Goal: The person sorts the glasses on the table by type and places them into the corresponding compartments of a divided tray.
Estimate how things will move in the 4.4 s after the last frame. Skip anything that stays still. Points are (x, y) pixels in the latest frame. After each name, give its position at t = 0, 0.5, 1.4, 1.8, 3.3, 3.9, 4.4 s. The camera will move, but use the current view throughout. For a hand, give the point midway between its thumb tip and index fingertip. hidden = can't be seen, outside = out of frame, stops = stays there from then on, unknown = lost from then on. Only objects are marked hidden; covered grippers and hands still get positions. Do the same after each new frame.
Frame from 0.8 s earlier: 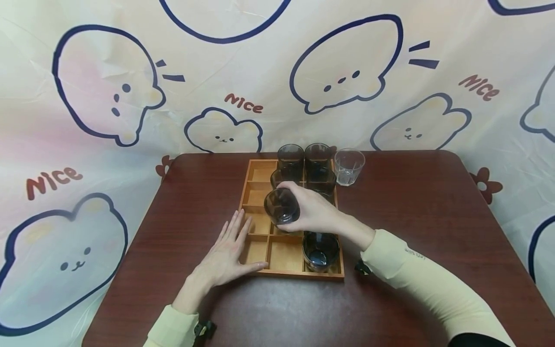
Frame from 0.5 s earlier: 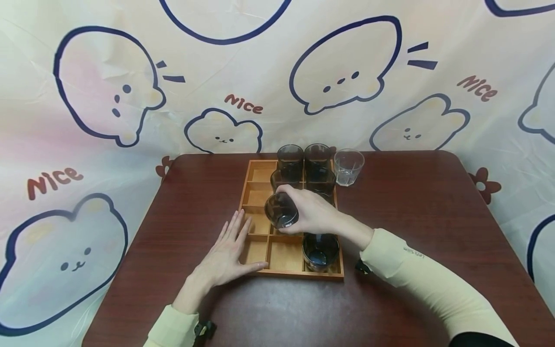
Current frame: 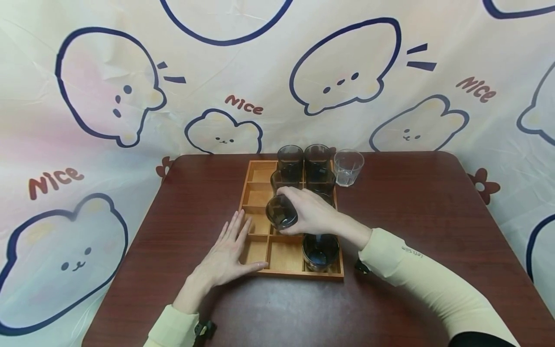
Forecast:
right hand: (272, 213) (274, 213) (274, 209) (305, 169) (342, 158) (343, 161) (353, 151)

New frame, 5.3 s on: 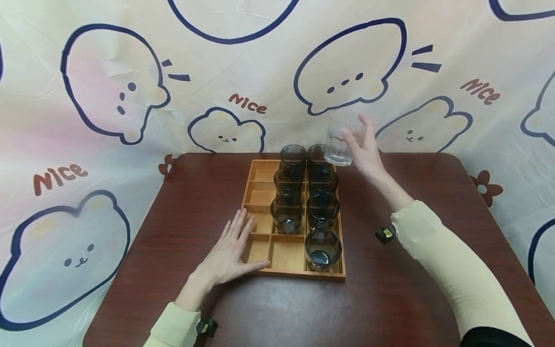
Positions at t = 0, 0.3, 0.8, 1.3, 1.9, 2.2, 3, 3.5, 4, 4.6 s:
clear faceted glass: (341, 142) (317, 137) (283, 139) (264, 149) (261, 158) (263, 161) (260, 164) stops
right hand: (345, 121) (318, 115) (281, 116) (259, 131) (253, 148) (255, 154) (255, 160) stops

